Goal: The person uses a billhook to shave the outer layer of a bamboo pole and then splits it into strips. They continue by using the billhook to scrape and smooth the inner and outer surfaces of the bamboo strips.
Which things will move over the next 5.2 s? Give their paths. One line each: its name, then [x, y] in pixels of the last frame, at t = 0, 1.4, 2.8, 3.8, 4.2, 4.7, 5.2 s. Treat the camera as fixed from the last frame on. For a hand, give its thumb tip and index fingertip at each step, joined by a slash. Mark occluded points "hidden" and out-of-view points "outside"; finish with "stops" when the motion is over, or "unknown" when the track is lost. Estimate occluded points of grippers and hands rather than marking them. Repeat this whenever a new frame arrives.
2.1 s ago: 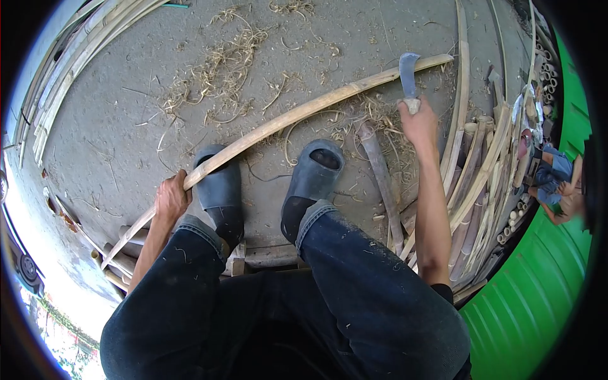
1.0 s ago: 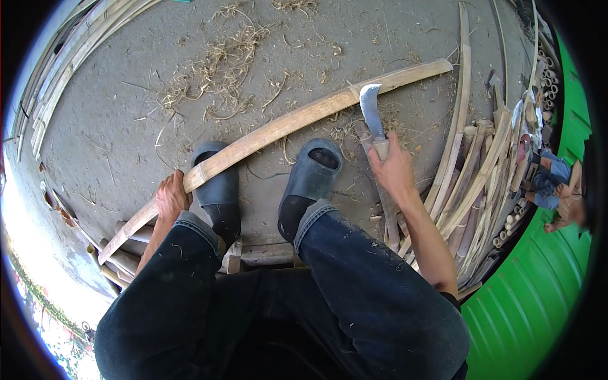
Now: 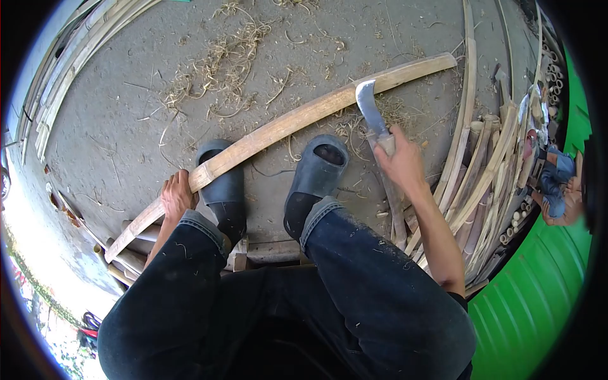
billhook with wooden handle: [373, 118] [372, 106] [382, 102] [382, 101] [389, 101] [421, 94] [414, 92]
long split bamboo strip: [268, 134] [265, 138] [266, 133] [267, 134] [264, 121] [270, 123] [279, 112]
left hand: [192, 183]/[186, 172] [196, 191]/[187, 175] [198, 189]/[188, 172] [188, 196]/[176, 186] [175, 176]/[161, 175] [186, 175]/[172, 174] [174, 177]/[178, 148]
right hand: [377, 144]/[390, 129] [374, 134]/[387, 123] [369, 218]/[367, 212] [388, 131]/[401, 115] [386, 142]/[407, 121] [411, 119]/[419, 119] [409, 115]/[421, 114]

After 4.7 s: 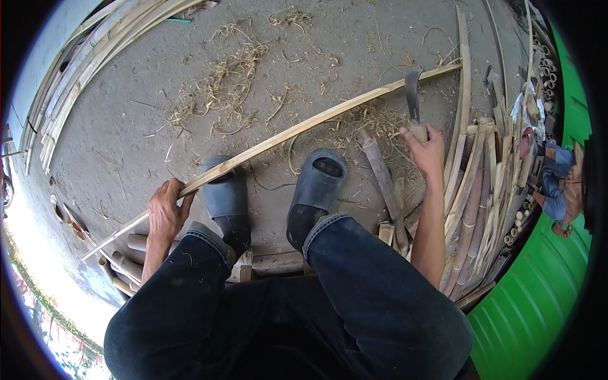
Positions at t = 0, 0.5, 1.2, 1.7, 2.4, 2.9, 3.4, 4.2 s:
billhook with wooden handle: [413, 107] [406, 106] [377, 129] [397, 131] [399, 131] [385, 152] [377, 158] [371, 151]
long split bamboo strip: [271, 142] [279, 132] [287, 146] [283, 144] [287, 152] [289, 152] [295, 149] [288, 146]
left hand: [192, 193]/[179, 192] [181, 195]/[184, 167] [189, 198]/[198, 170] [181, 195]/[188, 170] [183, 195]/[191, 172] [188, 191]/[195, 162] [201, 186]/[208, 157] [210, 175]/[219, 145]
right hand: [404, 132]/[412, 131] [403, 129]/[415, 127] [372, 159]/[374, 158] [388, 154]/[393, 154] [396, 152]/[400, 151] [381, 172]/[383, 170] [377, 173]/[380, 171] [356, 170]/[360, 170]

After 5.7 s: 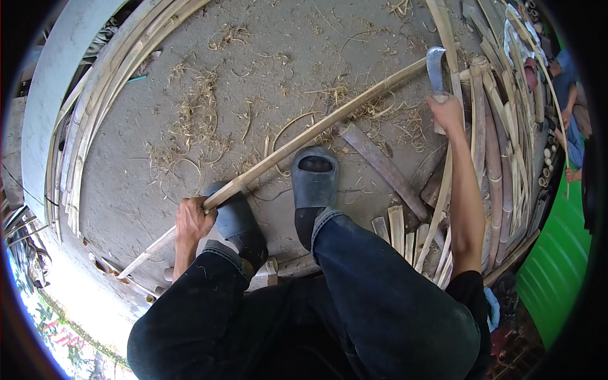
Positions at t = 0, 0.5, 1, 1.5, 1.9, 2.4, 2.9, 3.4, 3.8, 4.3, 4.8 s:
billhook with wooden handle: [437, 84] [422, 91] [360, 107] [320, 144] [404, 115] [425, 191] hidden hidden hidden hidden hidden
long split bamboo strip: [283, 152] [278, 156] [271, 162] [262, 167] [233, 178] [109, 277] hidden hidden hidden hidden hidden
left hand: [212, 208]/[208, 206] [212, 211]/[206, 210] [211, 212]/[206, 208] [213, 212]/[209, 205] [200, 227]/[185, 214] [131, 340]/[118, 333] unknown
right hand: [424, 99]/[429, 100] [412, 111]/[418, 111] [359, 139]/[369, 133] [322, 175]/[333, 162] [386, 152]/[395, 140] [378, 236]/[393, 202] unknown

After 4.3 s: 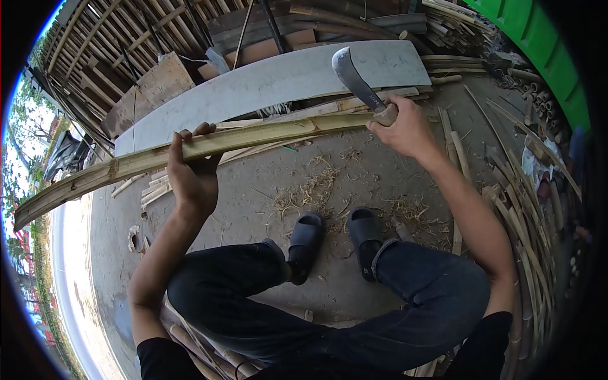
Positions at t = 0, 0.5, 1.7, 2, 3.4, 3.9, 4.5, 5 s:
billhook with wooden handle: [363, 92] [339, 116] [350, 133] [370, 124] [360, 116] [368, 85] [366, 113] [353, 120]
long split bamboo strip: [204, 145] [197, 159] [231, 161] [249, 160] [252, 138] [300, 169] [295, 145] [284, 144]
left hand: [175, 138]/[187, 135] [195, 143]/[207, 128] [250, 154]/[256, 135] [271, 159]/[274, 144] [173, 166]/[180, 170] [248, 194]/[234, 196] [216, 198]/[202, 196] [171, 174]/[171, 188]
right hand: [379, 124]/[387, 109] [360, 150]/[368, 124] [376, 162]/[382, 153] [389, 156]/[393, 153] [377, 152]/[384, 140] [401, 118]/[407, 100] [384, 137]/[389, 122] [378, 147]/[380, 135]

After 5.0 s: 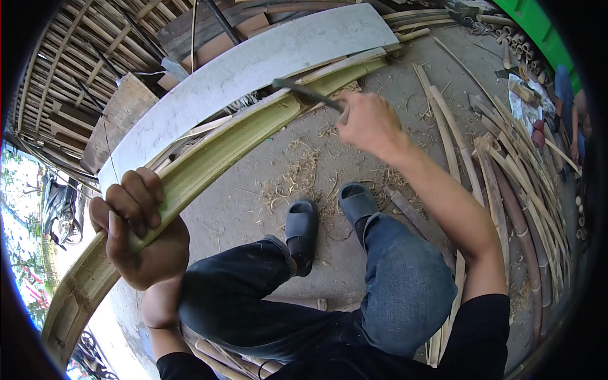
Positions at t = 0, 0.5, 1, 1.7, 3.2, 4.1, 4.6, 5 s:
billhook with wooden handle: [315, 97] [350, 75] [335, 94] [351, 116] [253, 180] [320, 126] [286, 118] [294, 116]
long split bamboo strip: [223, 152] [233, 144] [224, 164] [203, 178] [225, 197] [215, 167] [221, 162] [215, 176]
left hand: [112, 224]/[121, 234] [99, 243]/[108, 251] [71, 295]/[74, 297] [62, 302]/[53, 304] [87, 362]/[91, 355] [82, 295]/[78, 289] [80, 284]/[78, 281] [86, 298]/[84, 294]
right hand: [349, 120]/[349, 106] [375, 94]/[376, 87] [356, 115]/[358, 108] [362, 150]/[365, 127] [315, 177]/[313, 162] [334, 146]/[342, 132] [313, 140]/[316, 124] [320, 138]/[325, 126]

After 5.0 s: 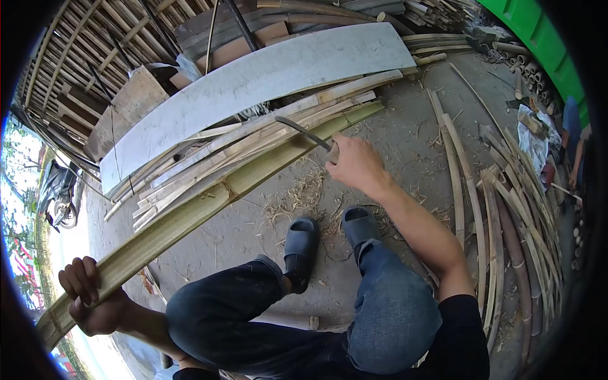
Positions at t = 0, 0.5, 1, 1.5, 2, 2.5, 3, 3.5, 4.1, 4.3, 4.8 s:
billhook with wooden handle: [310, 136] [370, 128] [329, 117] [344, 120] [357, 123] [364, 129] [335, 132] [399, 118] [274, 157] [275, 160] [264, 173]
long split bamboo strip: [223, 192] [230, 201] [222, 186] [203, 229] [225, 209] [224, 207] [239, 206] [241, 204] [203, 212] [191, 236] [199, 228]
left hand: [81, 304]/[78, 298] [89, 330]/[82, 323] [85, 291]/[83, 284] [87, 333]/[84, 326] [88, 327]/[85, 324] [87, 325]/[84, 323] [115, 355]/[104, 343] [113, 354]/[104, 341] [100, 307]/[98, 300] [103, 322]/[99, 315] [101, 316]/[97, 309]
right hand: [334, 162]/[339, 150] [378, 155]/[383, 143] [351, 141]/[357, 132] [392, 155]/[398, 147] [363, 139]/[368, 130] [372, 154]/[377, 147] [358, 162]/[363, 149] [401, 145]/[408, 135] [314, 178]/[315, 161] [312, 186]/[315, 170] [310, 195]/[309, 170]

